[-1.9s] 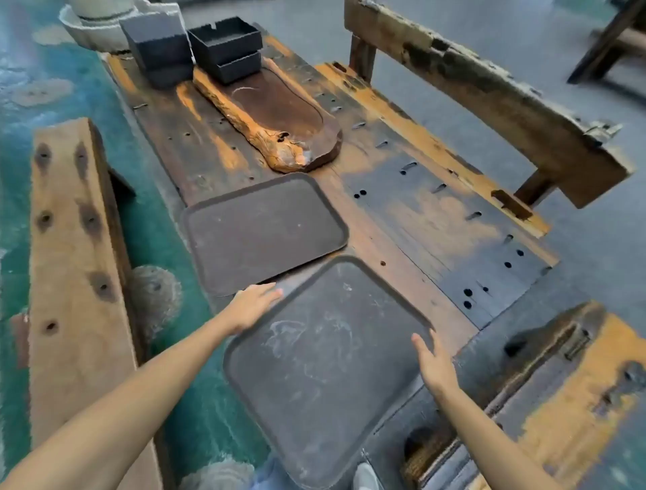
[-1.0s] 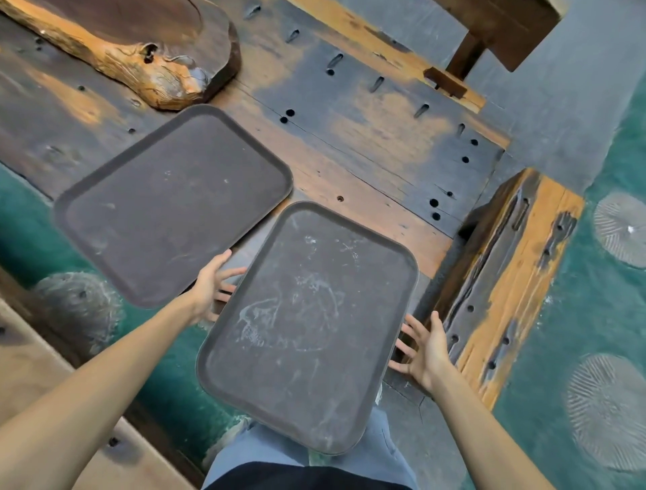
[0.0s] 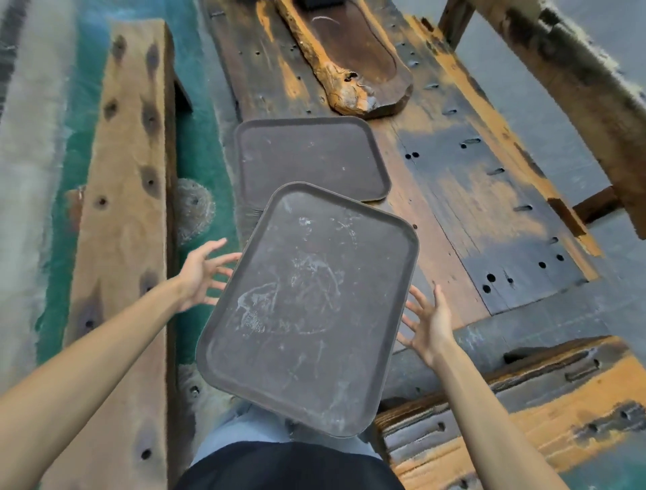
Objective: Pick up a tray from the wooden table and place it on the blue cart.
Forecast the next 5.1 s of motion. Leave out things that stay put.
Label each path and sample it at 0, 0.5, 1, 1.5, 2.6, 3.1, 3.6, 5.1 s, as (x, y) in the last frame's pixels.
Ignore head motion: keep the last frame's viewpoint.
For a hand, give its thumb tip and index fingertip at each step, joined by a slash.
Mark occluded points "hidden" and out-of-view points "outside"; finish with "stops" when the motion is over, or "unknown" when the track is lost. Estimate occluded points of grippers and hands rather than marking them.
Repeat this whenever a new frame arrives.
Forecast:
dark tray with white smudges: (310, 305) (219, 376) outside outside outside outside outside outside
left hand: (225, 242)/(246, 259) (47, 403)/(101, 391) outside unknown
right hand: (436, 286)/(405, 287) (329, 282)/(301, 298) (154, 443)/(137, 478) outside outside outside outside outside

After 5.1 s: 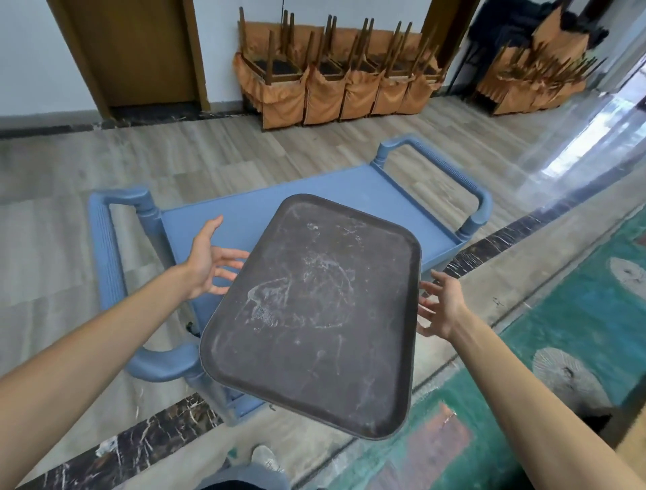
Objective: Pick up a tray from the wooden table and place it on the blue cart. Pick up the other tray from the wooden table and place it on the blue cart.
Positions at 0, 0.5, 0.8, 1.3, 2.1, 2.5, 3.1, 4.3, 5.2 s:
dark tray with white smudges: (318, 308) (260, 260) (240, 257) (239, 264) (242, 261) (231, 256) (231, 256) hidden hidden
left hand: (222, 220)/(252, 262) (147, 195)/(186, 239) (123, 206)/(167, 244) (127, 228)/(167, 259) (180, 223)/(190, 240) (165, 243)/(135, 220) outside unknown
right hand: (426, 276)/(415, 284) (349, 214)/(336, 224) (315, 203)/(305, 214) (305, 211)/(295, 225) (294, 205)/(295, 210) (222, 217)/(221, 191) outside unknown

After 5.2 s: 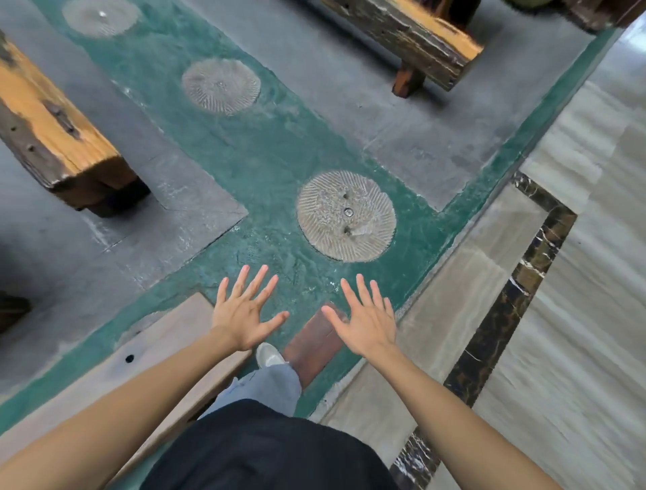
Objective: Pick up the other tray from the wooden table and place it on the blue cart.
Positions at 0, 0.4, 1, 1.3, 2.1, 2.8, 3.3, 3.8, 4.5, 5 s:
left hand: (286, 311)/(275, 273) (231, 263)/(207, 234) (155, 187)/(123, 186) (132, 170)/(99, 180) outside outside outside outside outside outside
right hand: (326, 306)/(345, 277) (259, 241)/(274, 210) (171, 164)/(165, 144) (135, 145)/(122, 133) outside outside outside outside outside outside

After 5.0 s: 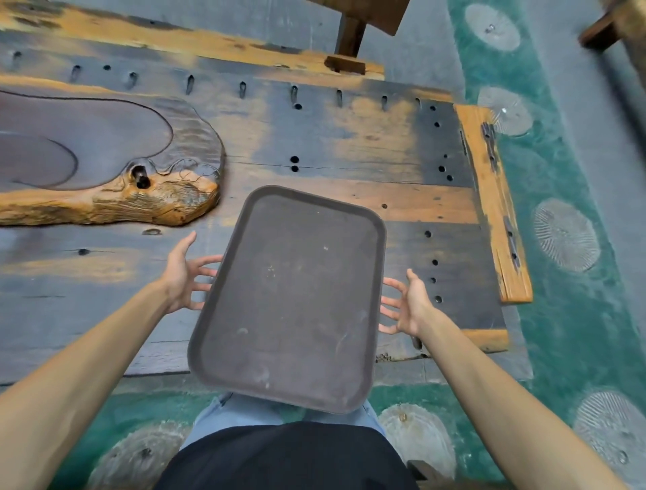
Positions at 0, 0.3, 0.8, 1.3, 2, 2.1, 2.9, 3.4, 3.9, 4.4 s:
plain dark brown tray: (291, 296) (335, 293) (445, 325) (562, 390) outside outside outside outside outside outside
left hand: (196, 233)/(228, 263) (259, 223)/(275, 258) (430, 241)/(415, 271) (580, 296)/(548, 324) outside outside outside outside outside outside
right hand: (409, 272)/(380, 282) (454, 283)/(422, 290) (571, 372)/(528, 368) outside outside outside outside outside outside outside

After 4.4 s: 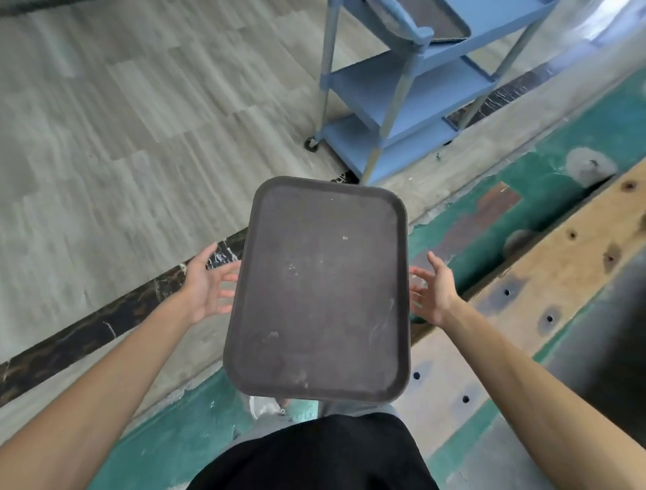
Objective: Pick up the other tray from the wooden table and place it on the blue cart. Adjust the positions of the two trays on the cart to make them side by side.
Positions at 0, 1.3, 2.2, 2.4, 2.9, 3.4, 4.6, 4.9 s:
plain dark brown tray: (321, 287) (493, 132) (541, 46) (540, 27) outside outside stops
left hand: (220, 244)/(251, 266) (462, 63)/(458, 94) outside/(511, 19) outside/(507, 4) outside outside outside outside
right hand: (423, 255)/(402, 272) (577, 126)/(554, 140) (613, 39)/(595, 45) (609, 16)/(592, 21) outside outside outside outside

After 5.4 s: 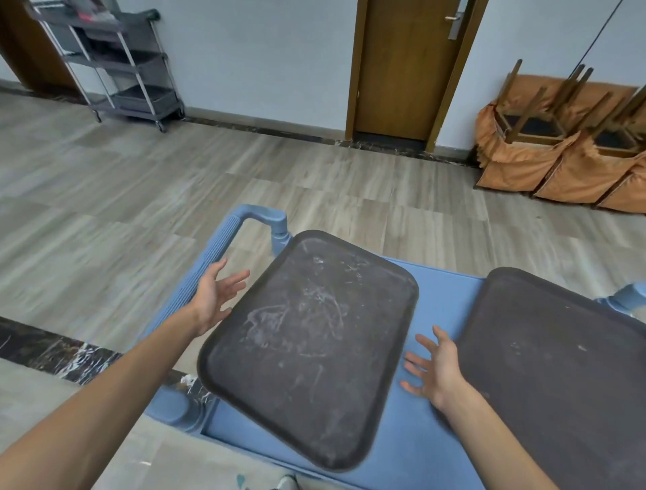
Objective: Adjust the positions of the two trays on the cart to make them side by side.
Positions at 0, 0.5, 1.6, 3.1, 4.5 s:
dark tray with white smudges: (311, 338) (315, 347) (333, 346) (329, 353) (380, 349)
left hand: (226, 259)/(254, 274) (225, 250)/(255, 275) (281, 468)/(290, 423) (321, 447)/(326, 423) (465, 285)/(482, 319)
right hand: (430, 328)/(409, 336) (446, 327)/(408, 344) (317, 465)/(325, 417) (356, 460)/(357, 421) outside

